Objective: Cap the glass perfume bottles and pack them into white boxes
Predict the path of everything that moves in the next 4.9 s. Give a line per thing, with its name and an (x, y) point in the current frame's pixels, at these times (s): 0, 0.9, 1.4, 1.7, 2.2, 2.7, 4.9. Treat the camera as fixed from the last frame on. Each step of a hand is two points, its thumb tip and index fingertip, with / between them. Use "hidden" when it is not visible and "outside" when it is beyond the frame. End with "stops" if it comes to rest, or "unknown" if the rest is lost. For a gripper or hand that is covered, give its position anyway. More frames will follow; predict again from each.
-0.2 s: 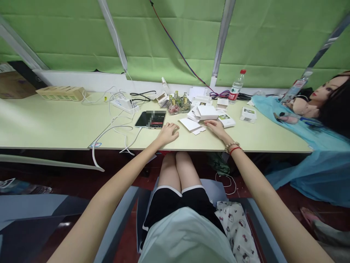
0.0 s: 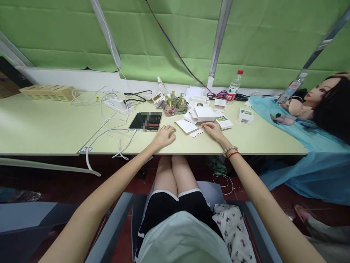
plain white cardboard sleeve: (188, 126) (188, 126) (184, 125) (192, 120) (181, 105) (181, 109) (179, 109)
plain white cardboard sleeve: (205, 113) (205, 113) (200, 112) (200, 104) (207, 108) stops
left hand: (174, 135)/(176, 132) (174, 137)/(177, 136) (182, 135)/(182, 122) (188, 123)/(187, 119) (173, 102)/(178, 111) (179, 107)/(179, 109) (179, 109)/(178, 104)
right hand: (204, 126)/(201, 126) (199, 122)/(197, 120) (193, 120)/(188, 107) (202, 109)/(202, 99) (198, 115)/(198, 105) (192, 118)/(188, 111) (179, 109)/(181, 103)

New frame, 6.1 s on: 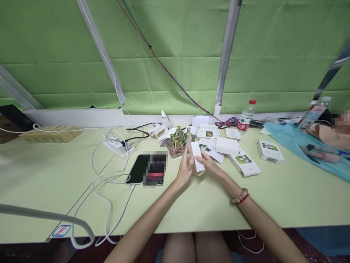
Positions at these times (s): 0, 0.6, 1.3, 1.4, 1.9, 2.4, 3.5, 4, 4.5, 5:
white box with green picture: (244, 163) (244, 163) (244, 163) (244, 163) (244, 163) (249, 159) (210, 155) (184, 150) (189, 152) (193, 152)
plain white cardboard sleeve: (196, 157) (196, 157) (197, 159) (197, 160) (220, 139) (235, 136) (233, 135) (217, 142) (209, 145) (210, 145)
left hand: (194, 155)/(187, 144) (194, 157)/(190, 144) (200, 169)/(203, 155) (200, 169)/(204, 155) (201, 161)/(194, 145) (240, 163)/(244, 156) (198, 154)/(198, 160) (172, 145)/(174, 151) (187, 153)/(183, 146) (192, 160)/(192, 154)
right hand: (195, 157)/(190, 144) (192, 157)/(191, 145) (191, 157)/(186, 152) (191, 157)/(186, 153) (211, 141)/(221, 132) (232, 132)/(241, 130) (225, 134)/(239, 130) (223, 139)/(208, 139) (213, 143)/(198, 147) (214, 142)/(204, 146)

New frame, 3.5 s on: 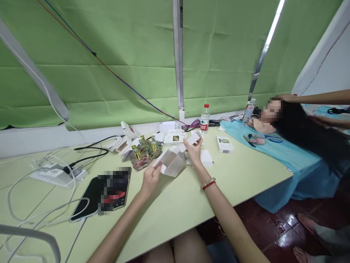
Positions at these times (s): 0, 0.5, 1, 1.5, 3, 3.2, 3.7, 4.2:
white box with green picture: (171, 163) (143, 165) (150, 165) (154, 164) (167, 161) (165, 160) (157, 173) (159, 176)
plain white cardboard sleeve: (193, 139) (177, 149) (169, 154) (172, 153) (173, 150) (171, 152) (156, 149) (157, 156)
left hand: (160, 165)/(162, 171) (130, 162)/(135, 167) (149, 166)/(145, 159) (157, 172)/(156, 166) (164, 176)/(164, 171) (164, 176)/(164, 170) (154, 168)/(143, 158) (155, 167)/(144, 156)
right hand: (185, 140)/(198, 134) (180, 145)/(169, 148) (172, 152)/(160, 158) (173, 150)/(167, 155) (163, 160)/(175, 143) (160, 165)/(172, 144) (161, 164)/(166, 145) (160, 165)/(164, 156)

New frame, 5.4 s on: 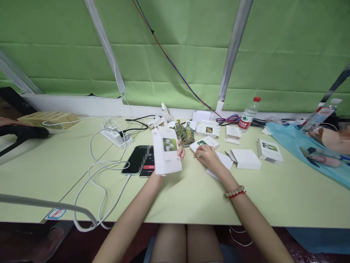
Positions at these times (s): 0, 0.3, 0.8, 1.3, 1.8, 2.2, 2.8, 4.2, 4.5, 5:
white box with green picture: (167, 151) (198, 161) (205, 171) (206, 184) (208, 184) (215, 192) (215, 197) (216, 197) (205, 181) (184, 147)
glass perfume bottle with gold top: hidden hidden hidden hidden hidden hidden (181, 134) (172, 143) (172, 150) (194, 121)
glass perfume bottle with gold top: (189, 137) (189, 137) (189, 137) (189, 137) (187, 141) (193, 145) (196, 137) stops
left hand: (170, 139)/(180, 146) (184, 148)/(192, 149) (205, 179)/(200, 165) (200, 187)/(194, 178) (201, 187)/(194, 179) (206, 196)/(196, 186) (205, 206)/(195, 191) (205, 203)/(202, 186) (194, 183)/(197, 170) (181, 145)/(174, 137)
right hand: (198, 158)/(194, 157) (206, 153)/(201, 153) (203, 151)/(201, 150) (189, 144)/(191, 130) (187, 138)/(188, 136) (195, 139)/(192, 138) (171, 146)/(169, 135) (171, 146)/(166, 137) (174, 150)/(167, 141) (198, 124)/(195, 110)

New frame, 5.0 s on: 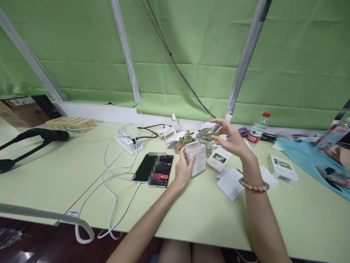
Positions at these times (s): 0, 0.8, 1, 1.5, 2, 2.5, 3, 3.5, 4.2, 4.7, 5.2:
glass perfume bottle with gold top: (208, 134) (194, 151) hidden hidden hidden hidden hidden hidden hidden hidden hidden
left hand: (193, 156)/(186, 147) (193, 157)/(187, 145) (193, 156)/(188, 145) (189, 154)/(188, 144) (192, 155)/(195, 151) (189, 152)/(190, 149) (190, 155)/(189, 155) (196, 161)/(195, 157) stops
right hand: (212, 137)/(209, 123) (200, 153)/(195, 151) (196, 155)/(193, 155) (201, 146)/(197, 145) (202, 148)/(201, 149) (200, 152)/(197, 146) (199, 154)/(195, 151) (199, 154)/(196, 151) (199, 153)/(195, 150) (199, 153)/(195, 150) (199, 157)/(194, 152)

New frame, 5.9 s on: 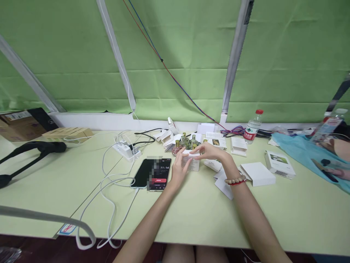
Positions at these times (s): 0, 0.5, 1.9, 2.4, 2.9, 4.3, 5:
white box with green picture: (191, 160) (205, 156) (258, 149) stops
plain white cardboard sleeve: (258, 174) (258, 174) (254, 171) (252, 175) hidden (193, 159) (193, 159)
left hand: (190, 159)/(189, 156) (178, 153)/(177, 150) (188, 159)/(190, 156) (189, 160)/(191, 156) (201, 167)/(199, 155) (186, 153)/(195, 152) (185, 153)/(193, 151)
right hand: (193, 160)/(189, 154) (207, 153)/(205, 150) (246, 165)/(253, 162) (245, 175)/(247, 162) unknown

